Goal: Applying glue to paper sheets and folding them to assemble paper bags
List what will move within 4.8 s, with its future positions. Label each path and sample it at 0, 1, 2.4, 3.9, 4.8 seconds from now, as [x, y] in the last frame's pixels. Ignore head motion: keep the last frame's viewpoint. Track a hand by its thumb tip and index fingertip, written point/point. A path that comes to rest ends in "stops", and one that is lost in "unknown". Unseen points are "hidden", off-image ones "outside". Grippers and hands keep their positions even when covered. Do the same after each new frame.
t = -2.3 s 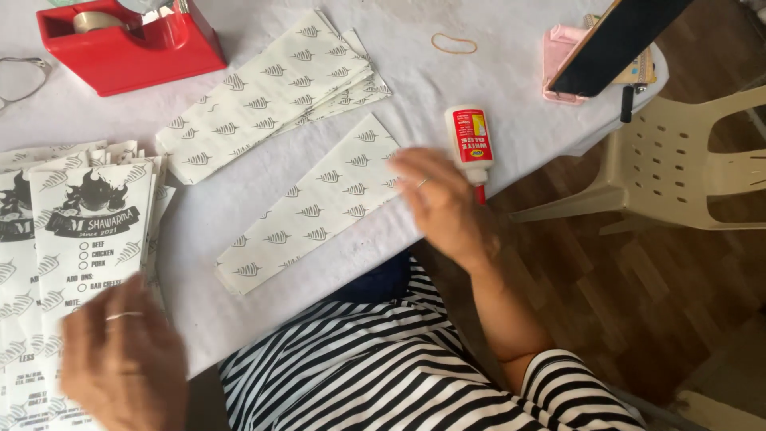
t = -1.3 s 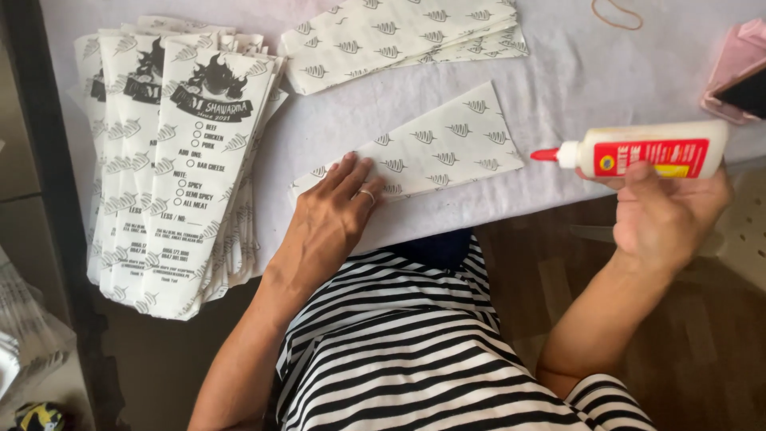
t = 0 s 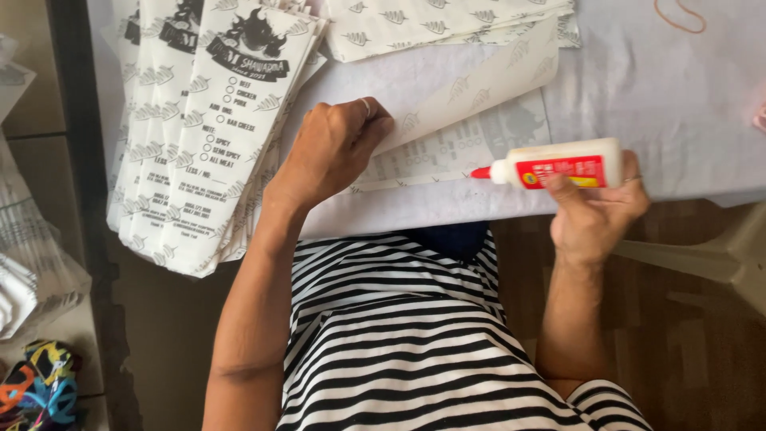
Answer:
white glue bottle with red cap: [557, 166] [669, 120] [649, 133] [582, 167] [635, 153]
printed shawarma paper bag: [455, 132] [449, 137] [408, 167] [207, 135] [207, 135]
printed shawarma paper bag: [443, 18] [443, 18] [450, 22] [458, 133] [457, 123]
left hand: [386, 123]/[375, 139] [417, 229]/[424, 167] [343, 215]/[331, 170] [377, 139]/[374, 144] [368, 131]/[362, 135]
right hand: [549, 173]/[585, 168] [688, 111]/[715, 100] [491, 49]/[456, 18] [562, 170]/[598, 174] [612, 155]/[675, 152]

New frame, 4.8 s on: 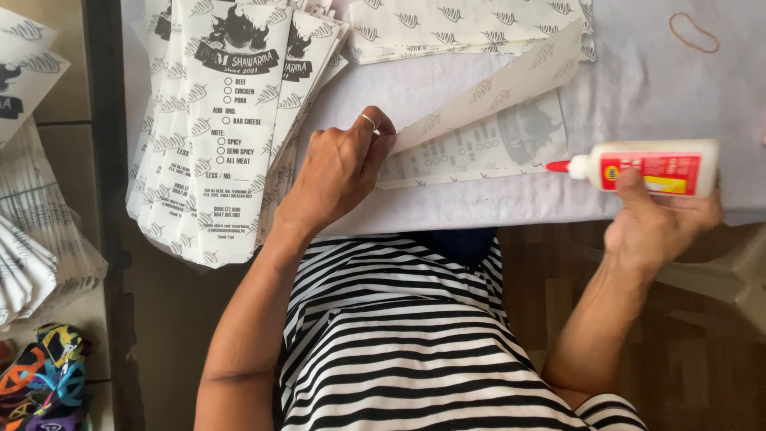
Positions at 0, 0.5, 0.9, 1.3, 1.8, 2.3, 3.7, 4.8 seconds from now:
white glue bottle with red cap: [646, 166] [458, 168] [548, 137] [652, 144] stops
printed shawarma paper bag: [473, 129] [469, 111] [453, 142] [462, 142] [461, 139] [462, 142] [458, 145] [218, 117]
left hand: [386, 133]/[380, 137] [381, 129]/[380, 127] [388, 154]/[390, 165] [407, 182]/[408, 180] [409, 182]/[412, 181] [424, 201]/[425, 188] [438, 207]/[351, 137] [203, 164]/[232, 95]
right hand: [623, 168]/[685, 167] [441, 187]/[483, 155] [549, 156]/[611, 122] [666, 141]/[671, 124] [527, 161]/[523, 164] [488, 180]/[493, 175] [481, 187]/[522, 77] [653, 154]/[703, 128]

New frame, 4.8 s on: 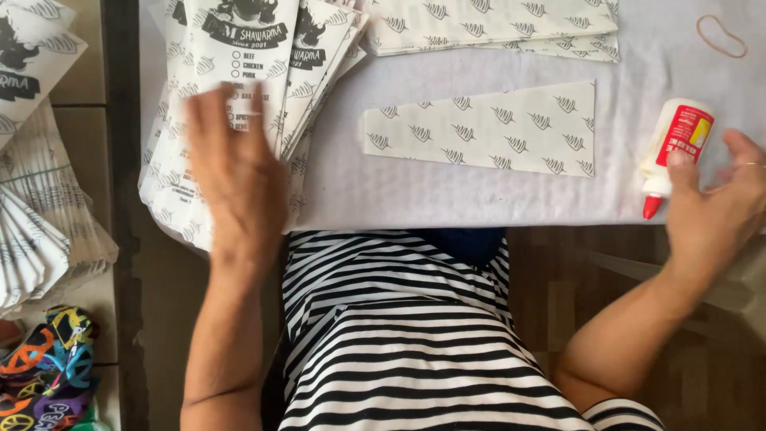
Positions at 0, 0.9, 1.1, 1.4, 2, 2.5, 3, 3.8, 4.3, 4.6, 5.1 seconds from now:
white glue bottle with red cap: [677, 148] [579, 172] [612, 170] [703, 182] [540, 164] [457, 152] [673, 154] [679, 149] [679, 149] [679, 149] [726, 175]
printed shawarma paper bag: [485, 129] [499, 130] [504, 127] [509, 122] [498, 117] [508, 107] [487, 134] [478, 147] [252, 102] [272, 101] [258, 121]
printed shawarma paper bag: [493, 19] [493, 19] [493, 19] [493, 19] [493, 19] [493, 19] [493, 19] [493, 19] [499, 62] [484, 138] [487, 136]
left hand: [222, 149]/[256, 80] [426, 131]/[411, 138] [421, 128]/[411, 132] [424, 125]/[416, 126] [415, 117]/[409, 123] [412, 122]/[404, 129] [438, 199]/[444, 159] [398, 217]/[431, 192] [225, 126]/[181, 82] [262, 129]/[284, 112] [431, 168]/[432, 148]
right hand: [676, 160]/[730, 135] [558, 174]/[602, 171] [596, 170]/[644, 169] [684, 173]/[757, 168] [527, 167]/[559, 162] [447, 161]/[467, 148] [685, 138]/[721, 121] [564, 106]/[585, 72] [548, 77]/[518, 76] [592, 162]/[593, 139] [713, 176]/[757, 148]

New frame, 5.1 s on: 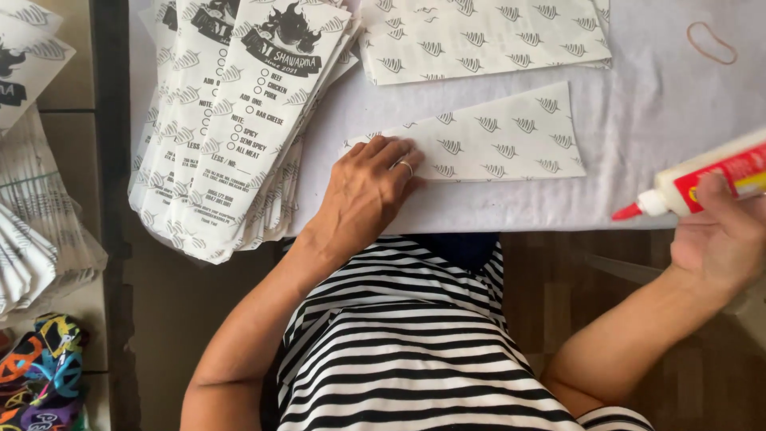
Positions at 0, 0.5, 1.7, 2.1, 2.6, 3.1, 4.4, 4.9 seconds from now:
white glue bottle with red cap: [712, 180] [558, 179] [471, 170] [444, 167] [650, 165] [662, 158] [660, 163] [616, 188]
printed shawarma paper bag: [476, 141] [489, 135] [481, 116] [485, 112] [465, 145] [469, 143] [239, 125] [239, 125]
printed shawarma paper bag: [485, 38] [485, 38] [485, 38] [485, 38] [485, 38] [485, 38] [476, 146] [495, 141]
left hand: [420, 174]/[421, 154] [410, 138]/[398, 148] [402, 128]/[396, 131] [399, 131]/[392, 141] [435, 229]/[431, 165] [439, 236]/[435, 165] [432, 188]/[432, 162] [422, 147]/[411, 153]
right hand: [701, 180]/[743, 152] [545, 184]/[581, 175] [465, 173]/[488, 165] [444, 176]/[459, 170] [657, 158]/[712, 128] [539, 210]/[586, 154] [654, 162]/[732, 146] [615, 191]/[657, 190]

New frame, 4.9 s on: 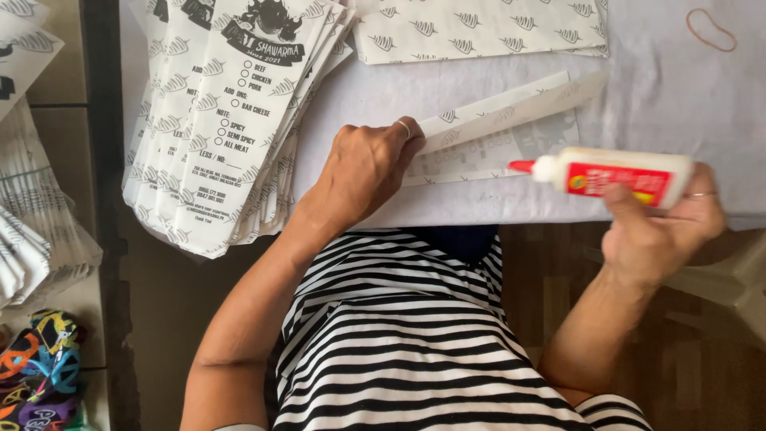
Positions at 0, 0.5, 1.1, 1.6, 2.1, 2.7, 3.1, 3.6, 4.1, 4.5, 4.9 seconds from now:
white glue bottle with red cap: [613, 177] [672, 177] [602, 171] [424, 174] [674, 157] [661, 159] stops
printed shawarma paper bag: [491, 132] [489, 131] [484, 128] [484, 112] [469, 138] [474, 138] [468, 139] [472, 140] [473, 136] [437, 206] [226, 112]
printed shawarma paper bag: [481, 26] [481, 26] [481, 26] [481, 26] [481, 26] [481, 26] [481, 26] [481, 26] [481, 26] [479, 21] [470, 128]
left hand: [417, 138]/[406, 145] [415, 135]/[404, 140] [410, 127]/[401, 135] [407, 122]/[392, 132] [427, 188]/[446, 150] [431, 235]/[428, 160] [446, 241]/[432, 161] [455, 238]/[454, 168] [474, 230]/[443, 136] [413, 222]/[440, 192] [211, 104]/[146, 60]
right hand: [612, 180]/[654, 179] [663, 173]/[717, 172] [600, 170]/[643, 177] [425, 179]/[452, 161] [701, 133]/[725, 111] [528, 210]/[555, 135] [545, 179]/[570, 135] [519, 130]/[550, 66] [546, 103]/[573, 66] [526, 63]/[514, 11] [507, 160]/[483, 144]

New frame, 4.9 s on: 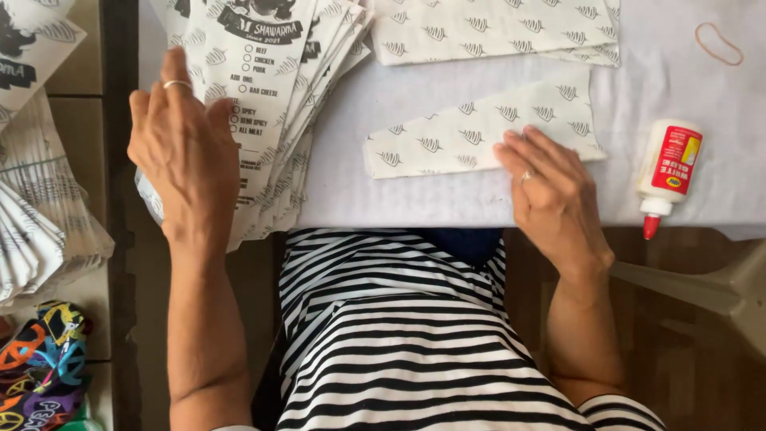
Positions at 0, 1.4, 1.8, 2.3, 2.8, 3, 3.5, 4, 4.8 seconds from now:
white glue bottle with red cap: [670, 168] [666, 173] [693, 174] [545, 165] [444, 156] [621, 128] [667, 154] stops
printed shawarma paper bag: [485, 132] [500, 126] [504, 125] [500, 122] [499, 108] [482, 134] stops
left hand: [230, 100]/[171, 53] [418, 130]/[404, 142] [415, 130]/[401, 137] [411, 126]/[401, 134] [403, 124]/[402, 125] [426, 158]/[427, 151] [426, 173]/[429, 170] [417, 180]/[431, 166] [481, 174]/[478, 120]
right hand: [520, 165]/[497, 148] [644, 165]/[693, 179] [669, 168]/[715, 176] [525, 166]/[552, 161] [421, 180]/[461, 151] [612, 145]/[679, 136] [550, 160]/[553, 161] [548, 150]/[546, 154] [486, 165]/[498, 95]

